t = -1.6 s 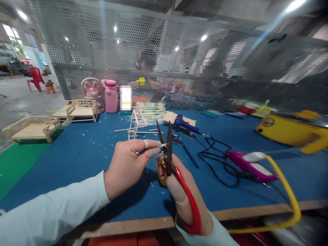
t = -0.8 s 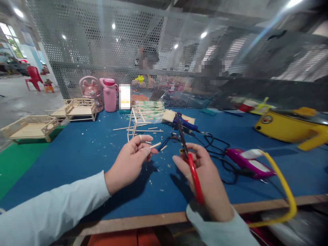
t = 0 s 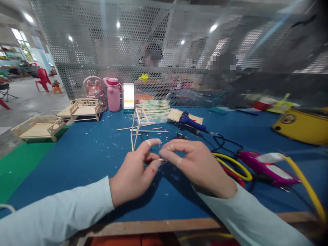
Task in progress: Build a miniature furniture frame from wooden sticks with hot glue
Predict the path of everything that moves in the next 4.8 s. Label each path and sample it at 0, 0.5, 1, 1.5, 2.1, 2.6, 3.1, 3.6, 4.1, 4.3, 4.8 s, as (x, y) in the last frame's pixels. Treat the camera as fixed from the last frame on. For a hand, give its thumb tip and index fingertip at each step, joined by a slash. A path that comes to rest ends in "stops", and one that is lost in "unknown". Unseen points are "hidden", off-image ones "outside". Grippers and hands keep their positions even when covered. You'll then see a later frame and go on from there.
wooden stick furniture frame: (139, 127) (139, 127) (141, 128) (140, 135) (140, 140) stops
short wooden stick: (161, 160) (158, 153) (153, 129) (153, 140) (148, 144) (148, 143) (151, 143) (163, 137) (160, 140) (158, 141) (163, 139)
left hand: (159, 160)/(161, 142) (151, 156)/(151, 152) (141, 136)/(143, 109) (144, 142)/(149, 131) (145, 148)/(146, 143) (144, 144)/(145, 143) (143, 144)/(145, 144) (145, 148)/(146, 140) (142, 148)/(143, 139) (141, 150)/(141, 135) (141, 147)/(143, 139)
right hand: (164, 146)/(164, 155) (161, 158)/(154, 150) (158, 129)/(155, 129) (164, 139)/(154, 136) (158, 142)/(155, 144) (155, 141)/(154, 143) (152, 142)/(157, 134) (164, 134)/(164, 128) (154, 155)/(153, 158) (158, 141)/(151, 132) (163, 138)/(164, 137)

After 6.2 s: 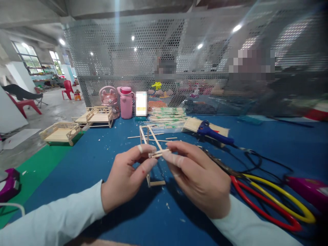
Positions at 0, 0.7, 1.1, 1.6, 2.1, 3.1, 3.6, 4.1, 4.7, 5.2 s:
wooden stick furniture frame: (151, 151) (152, 152) (151, 151) (154, 152) (154, 153) (157, 154) (159, 154) (158, 156) stops
short wooden stick: (159, 155) (164, 156) (163, 156) (164, 154) (163, 157) (165, 157) (162, 159) (161, 159) (165, 157) (163, 156)
left hand: (155, 160)/(157, 154) (156, 159)/(157, 158) (156, 162)/(158, 156) (154, 158)/(156, 156) (153, 161)/(158, 152) (155, 160)/(160, 156) (159, 164)/(159, 149) (129, 163)/(134, 151) (160, 163)/(155, 152) (143, 148)/(141, 160)
right hand: (170, 158)/(160, 155) (166, 156)/(168, 147) (164, 153)/(173, 151) (162, 158)/(166, 148) (163, 156)/(168, 153) (163, 158)/(168, 150) (165, 157)/(168, 159) (164, 156)/(169, 156) (169, 155)/(174, 156) (168, 155)/(174, 156)

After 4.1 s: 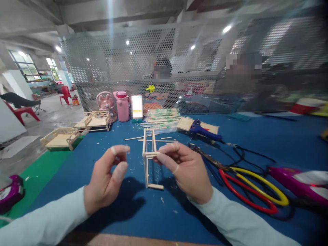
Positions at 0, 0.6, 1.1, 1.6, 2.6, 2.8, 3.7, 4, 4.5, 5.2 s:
wooden stick furniture frame: (150, 154) (151, 155) (150, 155) (150, 155) (151, 154) (151, 154) (151, 155) (151, 155) (144, 144) (139, 142)
short wooden stick: (152, 156) (156, 155) (155, 154) (154, 154) (160, 155) (160, 155) (160, 155) (161, 155) (164, 151) (164, 160)
left hand: (124, 162)/(129, 150) (153, 160)/(148, 151) (136, 148)/(135, 159) (142, 156)/(142, 132) (149, 157)/(153, 151) (150, 158)/(153, 151) (152, 160)/(154, 153) (151, 160)/(154, 153) (143, 149)/(144, 141) (145, 160)/(138, 142)
right hand: (155, 154)/(160, 154) (159, 153)/(164, 153) (159, 153)/(163, 154) (159, 153)/(163, 154) (156, 156)/(164, 148) (157, 155)/(166, 150) (157, 156)/(163, 153) (157, 156)/(163, 153) (166, 153)/(168, 152) (167, 160)/(167, 158)

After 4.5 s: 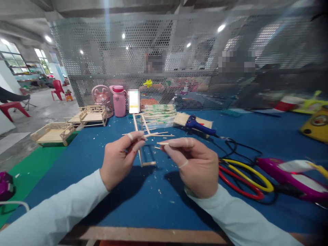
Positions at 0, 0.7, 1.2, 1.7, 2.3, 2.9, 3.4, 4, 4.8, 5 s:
scissors with red and yellow handles: (228, 169) (228, 169) (228, 169) (212, 185) (193, 202) (190, 201) (190, 202) (197, 210) (207, 168) (219, 171)
short wooden stick: (163, 143) (163, 152) (154, 166) (162, 174) (165, 181) (168, 182) (168, 185) (171, 190) (168, 183) (166, 176)
left hand: (142, 142)/(143, 134) (144, 153)/(137, 134) (152, 159)/(160, 165) (168, 175)/(172, 178) (168, 181)/(163, 198) (164, 184)/(161, 202) (161, 186)/(161, 203) (170, 191)/(169, 210) (170, 187)/(166, 187) (167, 180)/(163, 182)
right hand: (165, 145)/(167, 144) (166, 152)/(166, 150) (168, 172)/(168, 157) unknown

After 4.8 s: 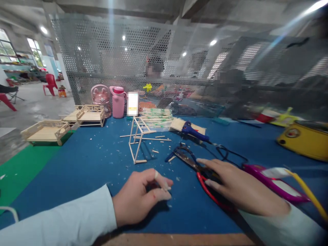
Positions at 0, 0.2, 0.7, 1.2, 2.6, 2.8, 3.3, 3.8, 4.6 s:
scissors with red and yellow handles: (202, 173) (219, 179) stops
wooden stick furniture frame: (138, 137) (138, 137) (138, 137) (141, 137) (144, 148) stops
short wooden stick: (168, 188) (166, 181) (157, 149) (159, 141) (157, 150) (157, 149) (157, 149) (157, 149) (163, 146)
left hand: (169, 192)/(166, 192) (168, 185)/(163, 187) (158, 148)/(150, 136) (146, 140)/(148, 132) (149, 152)/(152, 150) (149, 151)/(151, 149) (148, 152)/(150, 150) (150, 153)/(150, 150) (151, 153)/(149, 146)
right hand: (206, 176)/(194, 166) (183, 181)/(173, 170) (158, 146)/(157, 149) (162, 141)/(162, 142) (157, 150)/(162, 150) (157, 150)/(164, 150) (156, 151)/(166, 146) (155, 150)/(165, 147) (164, 146)/(168, 138)

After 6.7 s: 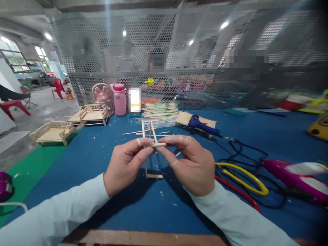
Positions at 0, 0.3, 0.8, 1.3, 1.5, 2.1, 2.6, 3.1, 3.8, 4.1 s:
wooden stick furniture frame: (150, 146) (150, 146) (151, 145) (150, 146) (150, 146) (150, 146) (149, 147) (148, 144) (159, 141) (159, 141)
short wooden stick: (159, 146) (160, 146) (155, 145) (157, 145) (159, 145) (158, 146) (157, 146) (158, 144) (168, 213) hidden
left hand: (151, 148)/(155, 146) (152, 150)/(155, 145) (153, 153)/(150, 133) (149, 151)/(151, 145) (148, 150)/(151, 144) (148, 151)/(150, 146) (150, 151)/(152, 151) (151, 150)/(151, 144) (183, 238)/(192, 200) (172, 208)/(188, 199)
right hand: (160, 146)/(161, 143) (159, 146)/(164, 139) (158, 146)/(165, 144) (156, 147)/(165, 144) (157, 147)/(165, 140) (156, 146)/(164, 143) (156, 147)/(165, 144) (157, 145)/(165, 137) (178, 215)/(184, 214) (167, 207)/(166, 190)

